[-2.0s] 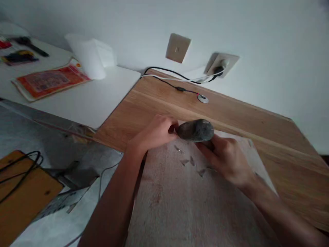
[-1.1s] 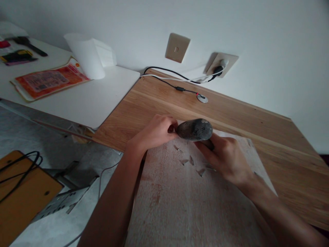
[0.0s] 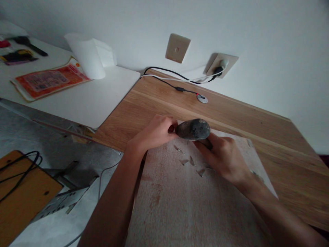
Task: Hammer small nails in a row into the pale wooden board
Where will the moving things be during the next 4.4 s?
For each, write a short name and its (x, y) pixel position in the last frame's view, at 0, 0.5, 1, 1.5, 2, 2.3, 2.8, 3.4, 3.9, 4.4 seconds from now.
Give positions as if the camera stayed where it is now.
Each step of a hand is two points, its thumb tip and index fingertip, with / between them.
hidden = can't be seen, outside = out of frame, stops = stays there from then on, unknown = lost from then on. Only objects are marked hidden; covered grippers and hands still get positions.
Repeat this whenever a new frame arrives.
dark metal hammer: (194, 131) (197, 132) (197, 132) (194, 131) (206, 126) (203, 128) (198, 131) (197, 131) (199, 132) (200, 131)
right hand: (197, 140)/(206, 149) (198, 141)/(209, 151) (198, 142)/(208, 151) (197, 141)/(204, 148) (202, 138)/(217, 151) (203, 139)/(216, 152) (200, 140)/(207, 150) (201, 140)/(203, 147) (201, 142)/(207, 151) (201, 141)/(211, 153)

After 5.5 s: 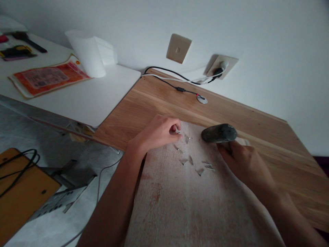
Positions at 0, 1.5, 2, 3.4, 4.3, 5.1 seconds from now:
small silver nail: (189, 138) (186, 130) (186, 131) (186, 132) stops
left hand: (179, 136)/(179, 133) (187, 133)/(190, 133) (187, 133)/(190, 135) (186, 134)/(190, 137) (187, 137)/(186, 136) (186, 136)/(186, 136)

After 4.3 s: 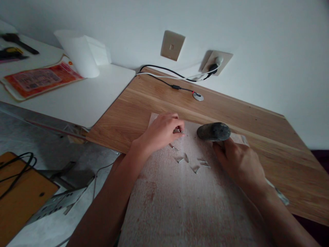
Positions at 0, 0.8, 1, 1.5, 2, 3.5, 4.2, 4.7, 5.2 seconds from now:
dark metal hammer: (214, 133) (214, 133) (214, 133) (214, 133) (209, 130) (208, 130) (208, 128) (201, 131) (203, 130)
right hand: (216, 144)/(216, 144) (216, 143)/(217, 145) (216, 143)/(216, 144) (216, 143)/(217, 145) (209, 141)/(216, 149) (207, 140)/(216, 151) (207, 140)/(220, 151) (203, 142)/(214, 151) (203, 142)/(217, 152)

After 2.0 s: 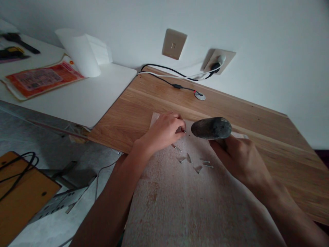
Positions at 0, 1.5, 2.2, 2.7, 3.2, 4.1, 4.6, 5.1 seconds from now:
dark metal hammer: (212, 130) (211, 129) (211, 128) (204, 130) (206, 130) (205, 131) (207, 130) (210, 129)
right hand: (212, 141)/(219, 149) (210, 140)/(219, 151) (210, 140)/(223, 151) (206, 142)/(217, 151) stops

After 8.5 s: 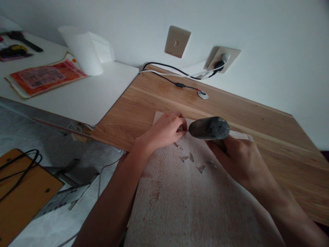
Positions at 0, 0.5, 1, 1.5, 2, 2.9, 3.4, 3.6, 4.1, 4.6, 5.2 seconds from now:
right hand: (209, 141)/(220, 153) (208, 141)/(218, 152) (209, 140)/(219, 151) (209, 142)/(222, 152) (206, 143)/(213, 152) (209, 143)/(210, 147) (207, 142)/(206, 146) (207, 142)/(209, 147) (206, 141)/(205, 146) (209, 142)/(211, 149) (206, 141)/(205, 145)

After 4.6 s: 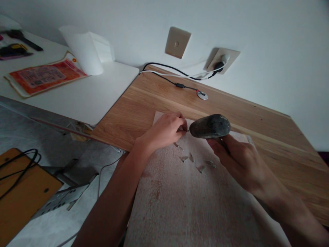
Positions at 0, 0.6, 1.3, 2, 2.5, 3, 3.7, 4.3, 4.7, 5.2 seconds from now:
dark metal hammer: (210, 128) (207, 130) (226, 133) stops
small silver nail: (191, 158) (191, 158) (191, 158) (191, 158) (193, 157) (204, 143) (201, 123) (200, 131) (197, 130) hidden
left hand: (182, 130)/(186, 132) (181, 130)/(186, 132) (196, 147)/(198, 137) (189, 151)/(192, 148) (190, 161)/(192, 158) (200, 142)/(199, 144) (199, 125)/(204, 126) (196, 133)/(199, 136) (196, 133)/(198, 134) (193, 133)/(195, 135)
right hand: (209, 142)/(211, 149) (206, 142)/(205, 146) (223, 143)/(227, 150) (224, 145)/(224, 149) stops

